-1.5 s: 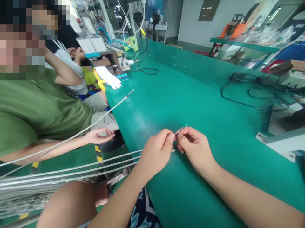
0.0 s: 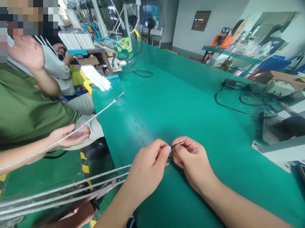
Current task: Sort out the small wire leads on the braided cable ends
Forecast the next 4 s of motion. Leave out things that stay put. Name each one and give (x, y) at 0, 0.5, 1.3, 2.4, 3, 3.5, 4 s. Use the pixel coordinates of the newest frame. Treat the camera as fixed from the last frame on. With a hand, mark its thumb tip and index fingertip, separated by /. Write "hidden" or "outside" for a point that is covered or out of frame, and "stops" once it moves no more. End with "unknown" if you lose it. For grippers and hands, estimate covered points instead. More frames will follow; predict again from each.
left hand: (170, 147)/(168, 157) (167, 146)/(167, 155) (166, 152)/(167, 152) (166, 150)/(167, 153) (169, 158)/(170, 156) (164, 148)/(167, 156) (165, 147)/(167, 157)
right hand: (174, 144)/(175, 146) (172, 143)/(173, 148) (172, 145)/(175, 149) (172, 145)/(172, 149) (174, 149)/(175, 147) (187, 136)/(187, 141) (178, 145)/(175, 147)

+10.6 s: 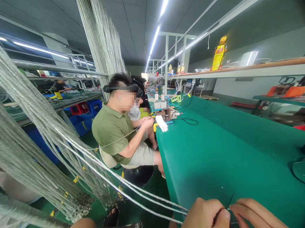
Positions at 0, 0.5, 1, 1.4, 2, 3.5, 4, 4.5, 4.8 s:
bunch of silver braided cables with wire leads: hidden (187, 212) (185, 210) (185, 211) hidden hidden (180, 209) (183, 211) (178, 212)

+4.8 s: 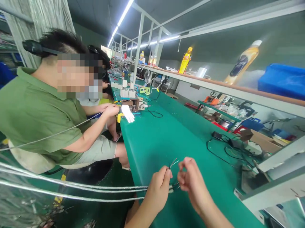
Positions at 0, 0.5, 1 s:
left hand: (169, 170)/(172, 180) (176, 177)/(175, 189) (174, 175)/(173, 187)
right hand: (186, 157)/(183, 164) (178, 170)/(177, 189) (180, 162)/(186, 178)

